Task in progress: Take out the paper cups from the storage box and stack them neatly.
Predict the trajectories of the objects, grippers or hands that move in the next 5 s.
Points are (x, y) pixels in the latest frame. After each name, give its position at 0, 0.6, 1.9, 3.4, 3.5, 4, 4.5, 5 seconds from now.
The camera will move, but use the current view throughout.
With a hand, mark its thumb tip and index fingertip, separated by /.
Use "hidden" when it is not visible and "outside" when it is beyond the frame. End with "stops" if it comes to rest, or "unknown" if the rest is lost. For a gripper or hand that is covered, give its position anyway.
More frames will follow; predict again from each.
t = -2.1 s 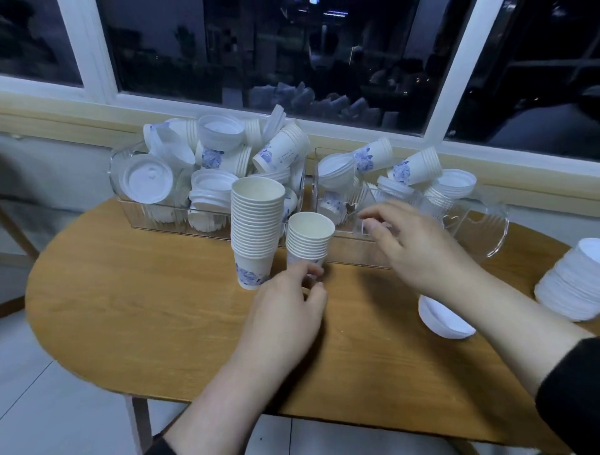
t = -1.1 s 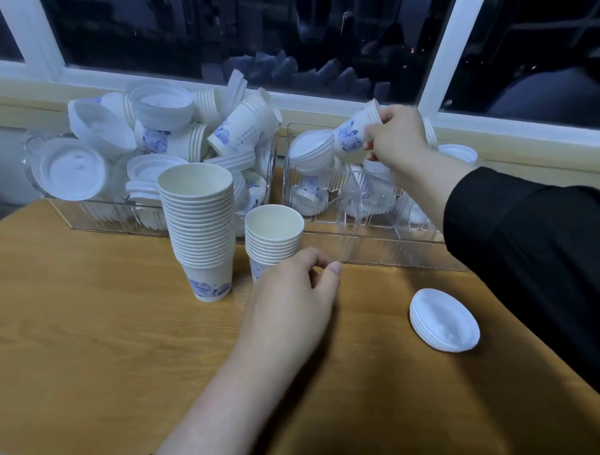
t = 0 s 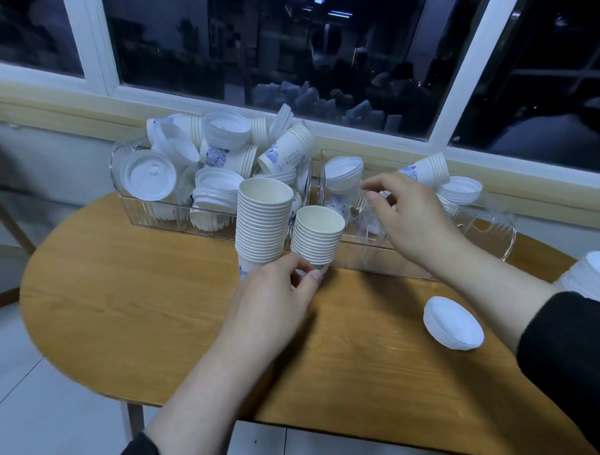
small stack of white lids: (453, 324) (453, 324) (453, 324) (477, 315) (477, 317) (484, 318) (521, 324) (528, 314)
small stack of white lids: (343, 173) (337, 174) (427, 312) (481, 330) (482, 333) (488, 335) (527, 322) (533, 306)
left hand: (318, 270)/(314, 276) (322, 267)/(310, 283) (400, 310)/(415, 303) (463, 323)/(476, 308) (466, 328)/(477, 313) (464, 326)/(484, 310) (494, 314)/(507, 310) (533, 302)/(497, 282)
right hand: (370, 191)/(360, 188) (343, 197)/(338, 167) (445, 350)/(435, 314) (483, 336)/(484, 303) (480, 338)/(479, 315) (493, 338)/(491, 314) (545, 319)/(535, 303) outside

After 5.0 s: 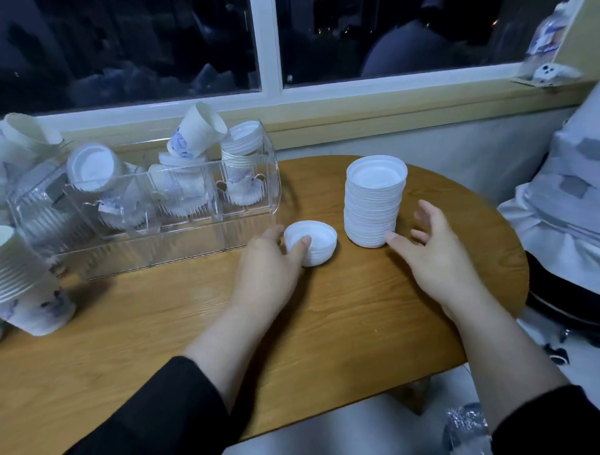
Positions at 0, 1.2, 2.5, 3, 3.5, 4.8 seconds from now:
small stack of white lids: (311, 250) (326, 243) stops
small stack of white lids: (310, 239) (327, 236) stops
left hand: (308, 236)/(287, 226) (393, 167)/(392, 172) (383, 204)/(389, 175) (365, 170)/(381, 153) (303, 246)/(307, 223) (144, 251)/(154, 251)
right hand: (385, 232)/(420, 196) (362, 226)/(403, 174) (366, 213)/(408, 163) (372, 216)/(405, 163) (376, 204)/(410, 160) (249, 145)/(245, 137)

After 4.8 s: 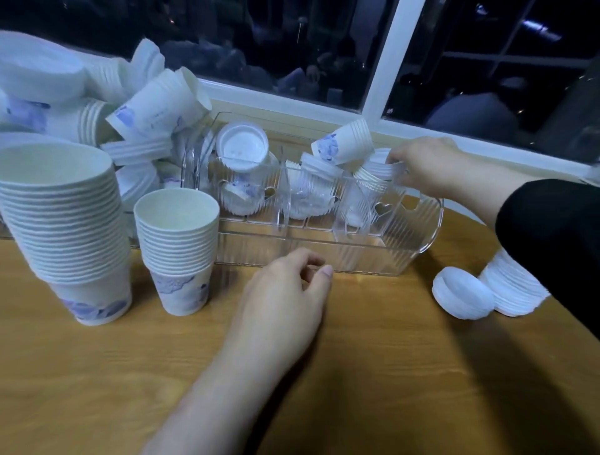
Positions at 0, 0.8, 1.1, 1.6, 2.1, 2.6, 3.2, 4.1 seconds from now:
small stack of white lids: (383, 164) (514, 187) (485, 279) (473, 284) (475, 285) (468, 280) (468, 280) hidden
nested paper cups with blue print: (343, 144) (343, 144) (343, 144) (343, 144) (343, 144) (343, 144) (356, 123) (180, 182)
left hand: (327, 263)/(326, 264) (333, 275)/(332, 274) (357, 312)/(349, 291) (357, 312)/(350, 290) (356, 306)/(350, 286) (302, 251)/(301, 255) (296, 256)/(295, 258) (162, 278)/(172, 288)
right hand: (396, 174)/(390, 164) (511, 210)/(516, 196) (492, 298)/(483, 273) (481, 301)/(478, 303) (473, 302)/(468, 294) (370, 156)/(383, 119) (375, 119)/(373, 111) (194, 175)/(164, 145)

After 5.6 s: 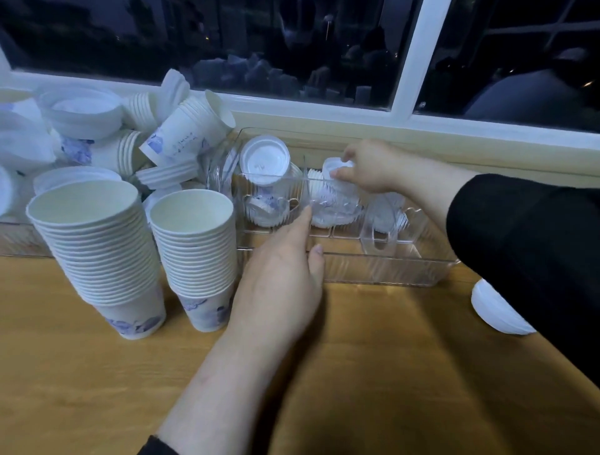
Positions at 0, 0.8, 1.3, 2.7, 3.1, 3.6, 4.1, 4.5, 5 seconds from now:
small stack of white lids: (338, 172) (347, 174) (318, 290) (383, 348) (403, 337) (406, 346) (445, 366) (442, 405) (440, 404)
small stack of white lids: (265, 160) (265, 160) (265, 160) (383, 325) (388, 322) (389, 355) (401, 356) (385, 377) (383, 376)
left hand: (317, 242)/(310, 195) (299, 217)/(320, 224) (297, 288)/(306, 272) (362, 305)/(385, 321) (390, 334)/(402, 300) (386, 370)/(408, 318) (414, 352)/(438, 320) (406, 350)/(433, 346) (393, 339)/(410, 341)
right hand: (330, 171)/(345, 160) (327, 200)/(331, 168) (329, 178)/(322, 186) (388, 353)/(390, 311) (418, 350)/(458, 310) (421, 383)/(423, 352) (498, 376)/(428, 347) (459, 419)/(404, 345) (459, 421)/(404, 347)

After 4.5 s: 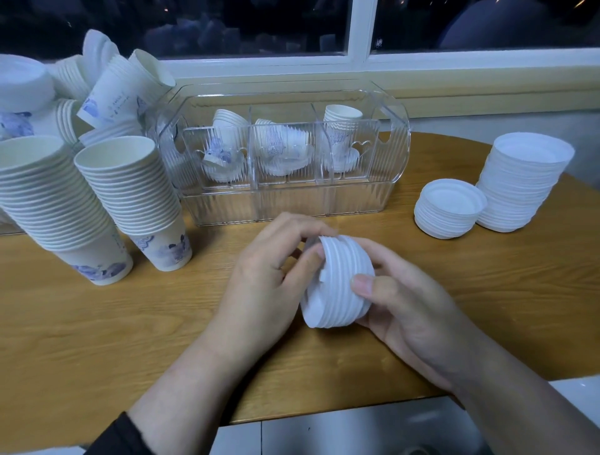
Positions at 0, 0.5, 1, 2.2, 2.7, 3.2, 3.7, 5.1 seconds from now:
small stack of white lids: (350, 281) (350, 281) (355, 282) (344, 261) (386, 221) (451, 181) (451, 196) (459, 190)
small stack of white lids: (326, 282) (325, 283) (327, 284) (345, 261) (392, 219) (462, 169) (463, 180) (463, 179)
left hand: (319, 243)/(337, 234) (312, 239)/(326, 238) (311, 235)/(328, 232) (349, 256)/(342, 230) (379, 223)/(379, 208) (440, 172)/(438, 176) (472, 169)/(449, 169) (298, 210)/(297, 202)
right hand: (353, 282)/(323, 243) (351, 282)/(320, 242) (356, 281)/(321, 240) (363, 264)/(360, 229) (427, 217)/(429, 200) (523, 227)/(507, 210) (502, 234)/(485, 222) (407, 174)/(392, 171)

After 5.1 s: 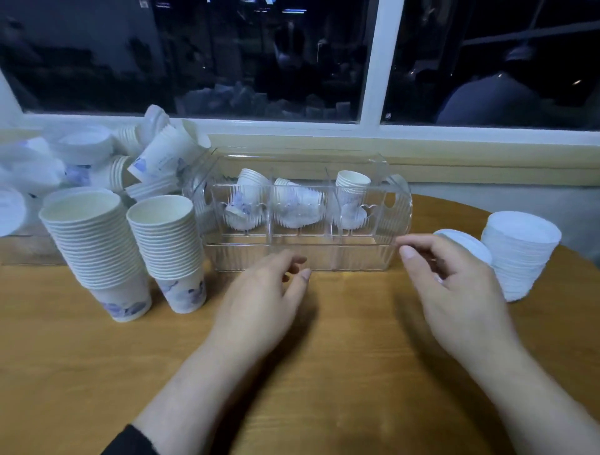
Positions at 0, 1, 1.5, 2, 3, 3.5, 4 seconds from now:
nested paper cups with blue print: (351, 191) (352, 149) (193, 330) (90, 326) (121, 347) stops
left hand: (307, 269)/(307, 260) (253, 253)/(257, 257) (159, 379)/(153, 305) (65, 363)/(42, 323) (307, 225)/(307, 215) (301, 233)/(299, 213) (304, 230)/(300, 214)
right hand: (405, 248)/(391, 245) (355, 141)/(357, 125) (172, 346)/(178, 314) (68, 349)/(39, 315) (356, 169)/(353, 166) (349, 199)/(352, 197) (357, 200)/(358, 197)

